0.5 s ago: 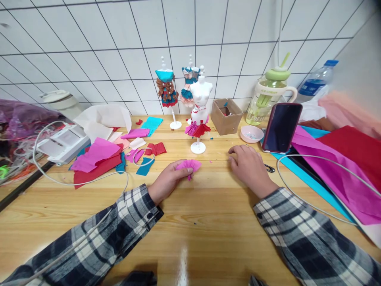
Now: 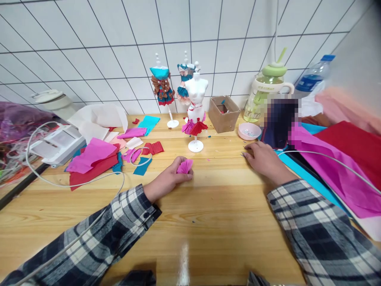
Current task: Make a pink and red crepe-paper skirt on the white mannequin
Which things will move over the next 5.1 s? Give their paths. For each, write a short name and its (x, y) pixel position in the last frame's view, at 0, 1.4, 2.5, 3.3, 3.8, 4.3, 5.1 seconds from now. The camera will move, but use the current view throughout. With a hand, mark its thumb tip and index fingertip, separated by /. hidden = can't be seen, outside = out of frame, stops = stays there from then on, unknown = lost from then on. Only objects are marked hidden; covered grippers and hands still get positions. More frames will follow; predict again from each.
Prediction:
pleated pink crepe-paper fan: (185, 167) (191, 169) (195, 171) stops
left hand: (195, 175)/(191, 168) (195, 170)/(197, 169) (198, 173)/(199, 171) stops
right hand: (244, 153)/(245, 150) (213, 171)/(215, 183) (207, 177)/(213, 190) stops

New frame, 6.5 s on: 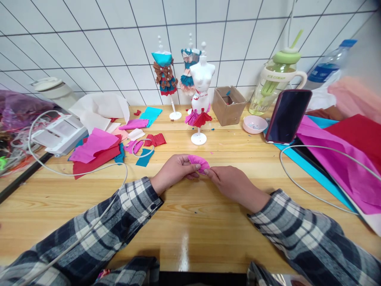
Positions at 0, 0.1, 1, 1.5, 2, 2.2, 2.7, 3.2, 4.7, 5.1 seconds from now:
pleated pink crepe-paper fan: (199, 164) (199, 164) (199, 163) (200, 163) (201, 163) (200, 163) (202, 166) (205, 172) (208, 176) (208, 176)
black thread snips: (207, 172) (207, 172) (207, 172) (207, 172) (206, 173) (206, 174) (247, 148) (256, 147) stops
thin white tape roll: (143, 148) (143, 148) (143, 148) (143, 148) (143, 148) (143, 148) (143, 148) (143, 148) (141, 145) (163, 144)
small teal paper rectangle: (144, 158) (144, 158) (144, 158) (144, 158) (144, 158) (144, 158) (144, 158) (144, 158) (154, 147) (160, 147)
left hand: (205, 167)/(205, 165) (204, 167)/(205, 165) (203, 165)/(203, 165) (204, 165)/(203, 165) (205, 167)/(204, 166) (204, 166)/(200, 165) (202, 169)/(196, 159) (206, 177)/(201, 158) (151, 153)/(149, 150) (172, 157)/(175, 153)
right hand: (206, 171)/(210, 180) (206, 171)/(209, 180) (207, 170)/(212, 180) (207, 170)/(210, 179) (206, 172)/(209, 179) (207, 173)/(212, 181) (248, 147)/(251, 146) (207, 173)/(207, 172) (214, 173)/(213, 167) (215, 167)/(215, 160)

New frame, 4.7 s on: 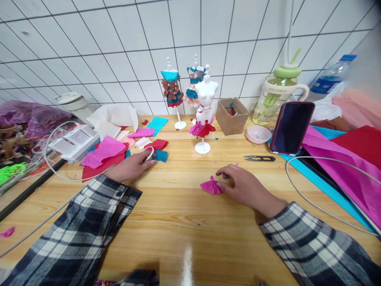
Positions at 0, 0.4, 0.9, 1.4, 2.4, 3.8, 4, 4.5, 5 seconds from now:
thin white tape roll: (148, 153) (169, 153) (202, 161) (201, 165) (201, 168) (166, 152) stops
left hand: (157, 161)/(155, 158) (177, 166)/(180, 162) (208, 176)/(213, 175) (206, 182)/(215, 177) (204, 178)/(199, 186) (205, 179)/(204, 183) (206, 176)/(205, 173) (206, 175)/(209, 179) (210, 182)/(216, 177)
right hand: (218, 183)/(217, 176) (219, 177)/(219, 170) (216, 168)/(212, 163) (214, 175)/(214, 167) (214, 176)/(213, 180) (215, 175)/(216, 178) (215, 176)/(216, 179) (219, 171)/(219, 162) (216, 177)/(213, 176)

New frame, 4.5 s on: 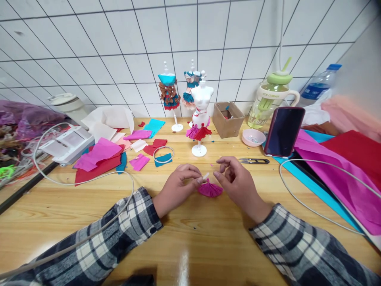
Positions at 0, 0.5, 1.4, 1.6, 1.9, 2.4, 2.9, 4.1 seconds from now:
left hand: (202, 179)/(205, 183) (206, 185)/(212, 181) (199, 181)/(200, 184) (198, 181)/(202, 183) (202, 184)/(200, 188) (205, 187)/(206, 189) (203, 188)/(207, 190) (198, 182)/(203, 185)
right hand: (215, 174)/(215, 165) (212, 180)/(209, 179) (205, 187)/(198, 184) (206, 187)/(199, 183) (206, 186)/(202, 186) (208, 181)/(209, 183) (229, 143)/(234, 142) (207, 181)/(201, 179)

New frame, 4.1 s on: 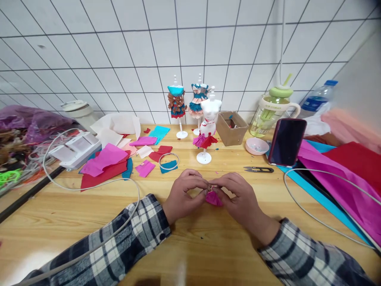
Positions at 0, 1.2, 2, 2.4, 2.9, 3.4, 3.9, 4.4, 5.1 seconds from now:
left hand: (207, 190)/(212, 192) (215, 196)/(210, 190) (213, 187)/(210, 189) stops
right hand: (216, 189)/(210, 186) (227, 177)/(223, 176) (215, 190)/(218, 164) (215, 188)/(213, 188) (215, 188)/(214, 187) (216, 189)/(211, 187) (218, 190)/(209, 185) stops

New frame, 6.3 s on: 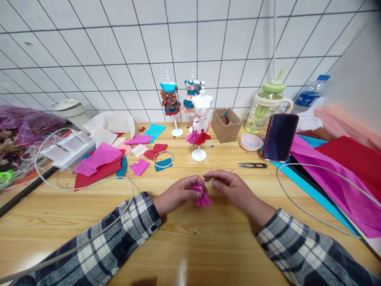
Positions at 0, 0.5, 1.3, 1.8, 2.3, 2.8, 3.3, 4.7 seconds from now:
pleated pink crepe-paper fan: (202, 197) (201, 210) (211, 190) (208, 191) (220, 154) (213, 131) (208, 136) (212, 140)
white mannequin with pink and red skirt: (201, 124) (201, 124) (201, 124) (201, 124) (199, 124) (210, 116) (207, 115) (214, 110)
left hand: (204, 197)/(203, 194) (206, 209)/(207, 205) (208, 196)/(205, 184) (205, 188)/(206, 189) (200, 156)/(195, 150) (206, 153)/(205, 161) (207, 153)/(205, 162) (209, 156)/(210, 160)
right hand: (211, 183)/(203, 178) (201, 202)/(202, 199) (213, 185)/(213, 184) (207, 185)/(206, 185) (224, 148)/(221, 150) (218, 124)/(217, 126) (214, 131)/(213, 133) (213, 134)/(211, 131)

